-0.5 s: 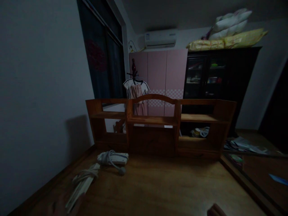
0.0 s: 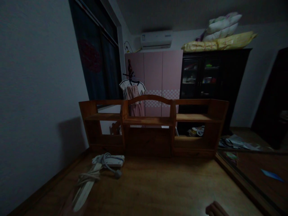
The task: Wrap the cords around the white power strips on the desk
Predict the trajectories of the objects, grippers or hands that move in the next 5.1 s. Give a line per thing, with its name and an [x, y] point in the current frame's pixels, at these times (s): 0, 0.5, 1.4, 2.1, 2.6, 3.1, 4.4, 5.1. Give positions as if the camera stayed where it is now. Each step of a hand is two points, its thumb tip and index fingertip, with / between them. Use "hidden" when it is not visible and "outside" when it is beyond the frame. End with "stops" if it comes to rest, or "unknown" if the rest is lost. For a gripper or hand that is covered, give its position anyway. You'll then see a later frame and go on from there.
white power strip with cream cord: [114, 178] [149, 165] [159, 169] [159, 165] [161, 168] [160, 169] [162, 171] [159, 166]

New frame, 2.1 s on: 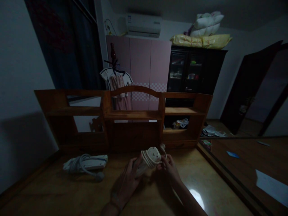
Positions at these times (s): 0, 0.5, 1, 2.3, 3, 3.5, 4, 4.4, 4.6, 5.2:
white power strip with cream cord: [147, 162] [150, 165] [149, 166] [151, 168] [147, 163] [145, 161] [142, 159] [146, 162] [152, 170] [139, 158]
left hand: [138, 173]/[141, 156] [141, 175]/[146, 158] [140, 176]/[147, 160] [144, 178]/[143, 161] [141, 174]/[142, 156] [139, 172]/[136, 154] [138, 169]/[135, 154] [141, 174]/[139, 157] [143, 179]/[149, 163] [137, 167]/[134, 152]
right hand: [163, 156]/[163, 158] [167, 154]/[164, 156] [171, 152]/[170, 153] [164, 153]/[156, 154] [173, 152]/[171, 149] unknown

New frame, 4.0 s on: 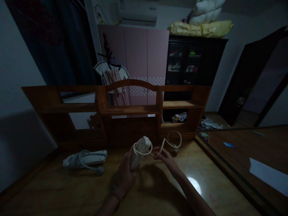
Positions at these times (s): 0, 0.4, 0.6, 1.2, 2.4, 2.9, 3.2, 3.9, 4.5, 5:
white power strip with cream cord: [140, 153] [144, 156] [150, 163] [137, 152] [142, 154] [131, 149] [126, 151] stops
left hand: [137, 162]/[133, 148] [139, 167]/[137, 150] [142, 171]/[147, 156] [135, 161]/[132, 146] [139, 164]/[138, 148] [133, 155]/[126, 147] [131, 154]/[127, 152] stops
right hand: [158, 153]/[155, 151] [160, 149]/[152, 151] [165, 146]/[158, 146] [172, 143]/[160, 143] [165, 148]/[161, 145] [170, 146]/[167, 142] [170, 145]/[167, 142] [162, 150]/[154, 150] [165, 148]/[157, 148] [165, 157]/[164, 148]

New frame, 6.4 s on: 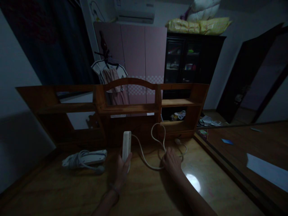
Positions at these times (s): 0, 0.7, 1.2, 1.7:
right hand: [166, 157]/[168, 149] [162, 154]/[159, 149] [159, 154]/[157, 154] [166, 147]/[164, 146]

